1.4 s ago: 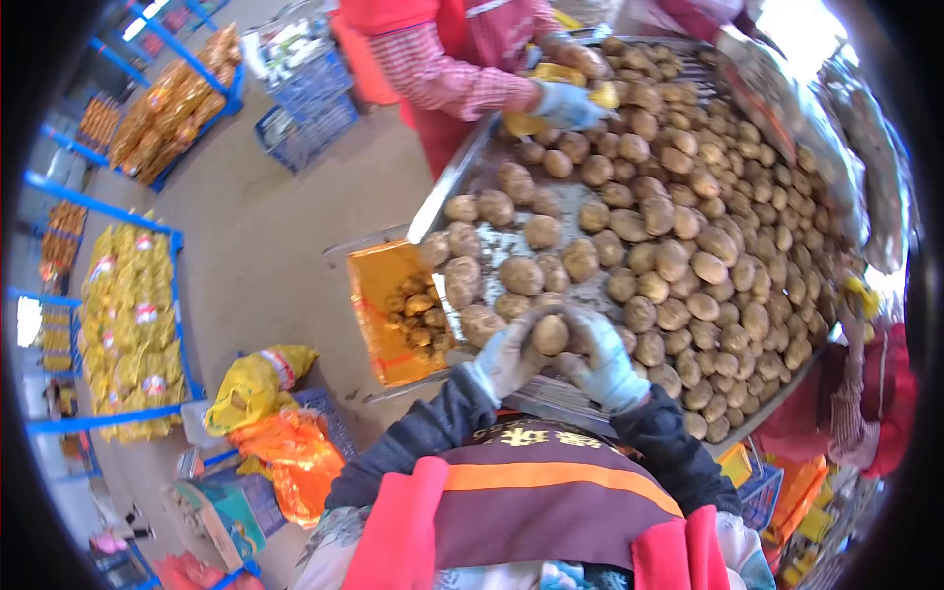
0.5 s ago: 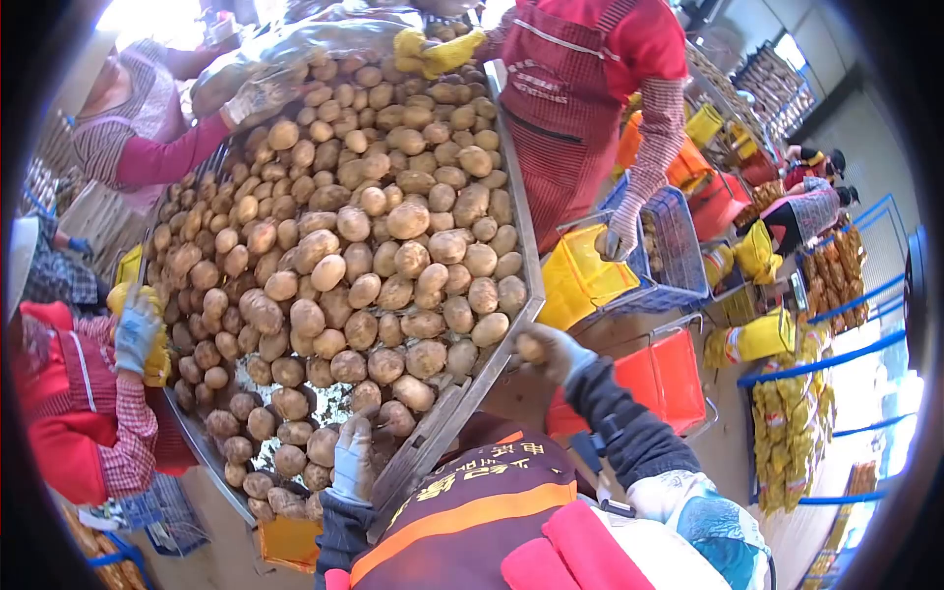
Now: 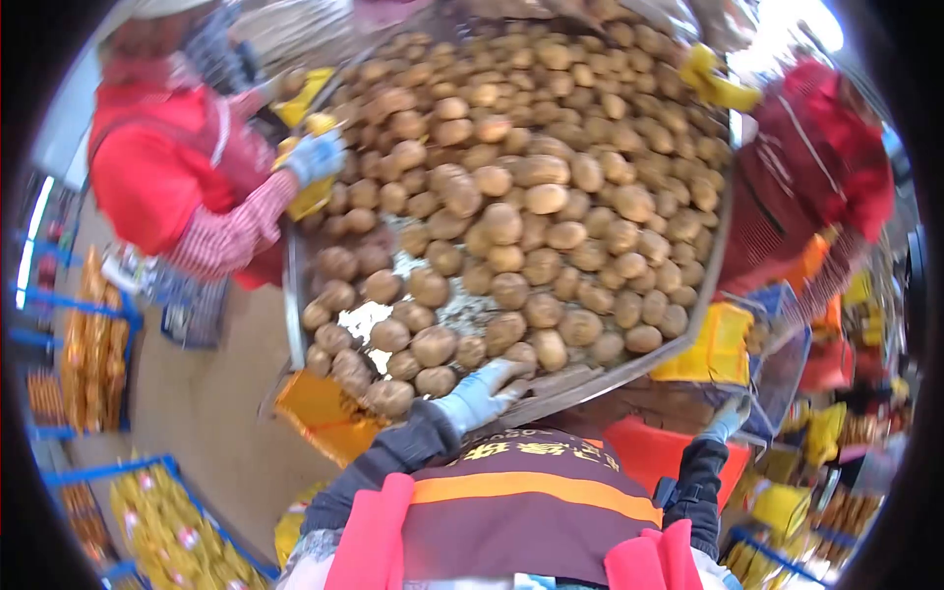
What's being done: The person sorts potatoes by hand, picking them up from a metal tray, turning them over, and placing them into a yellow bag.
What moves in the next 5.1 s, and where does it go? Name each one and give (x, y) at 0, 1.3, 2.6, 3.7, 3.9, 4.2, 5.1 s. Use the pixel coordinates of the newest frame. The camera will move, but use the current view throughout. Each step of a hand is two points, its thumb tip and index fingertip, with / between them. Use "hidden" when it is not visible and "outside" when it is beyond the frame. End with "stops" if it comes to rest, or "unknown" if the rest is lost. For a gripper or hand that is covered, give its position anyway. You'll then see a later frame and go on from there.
smooth pale potato: hidden hidden (367, 370) (501, 367) (626, 360) (748, 425) hidden
left hand: (522, 389)/(525, 369) (366, 321)/(342, 293) (341, 373)/(360, 349) (489, 388)/(478, 350) (517, 389)/(520, 364) (536, 404)/(541, 386) (405, 410)/(398, 384)
right hand: (730, 396)/(735, 393) (334, 229)/(322, 208) (419, 308)/(404, 281) (523, 334)/(488, 338) (642, 334)/(618, 341) (760, 417)/(755, 413) (434, 378)/(407, 346)

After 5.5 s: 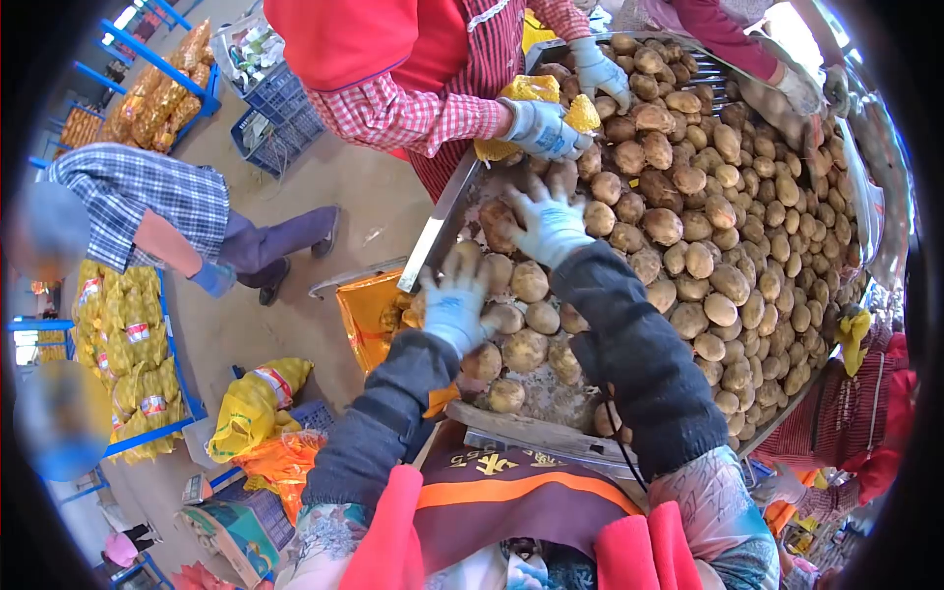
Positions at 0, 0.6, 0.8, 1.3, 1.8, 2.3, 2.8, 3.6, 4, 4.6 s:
left hand: (501, 316)/(482, 261) (527, 429)/(540, 386) (535, 416)/(544, 376) (364, 259)/(400, 235) (401, 228)/(441, 202) (495, 345)/(500, 315) (517, 344)/(526, 311) (461, 379)/(476, 374) (518, 253)/(511, 219) (491, 423)/(506, 383)
right hand: (506, 227)/(512, 186) (572, 425)/(564, 390) (567, 428)/(562, 381) (586, 272)/(599, 242) (585, 372)/(592, 325) (553, 353)/(553, 313) (570, 373)/(573, 323) (554, 349)/(552, 315) (531, 319)/(533, 277) (557, 372)/(562, 328)

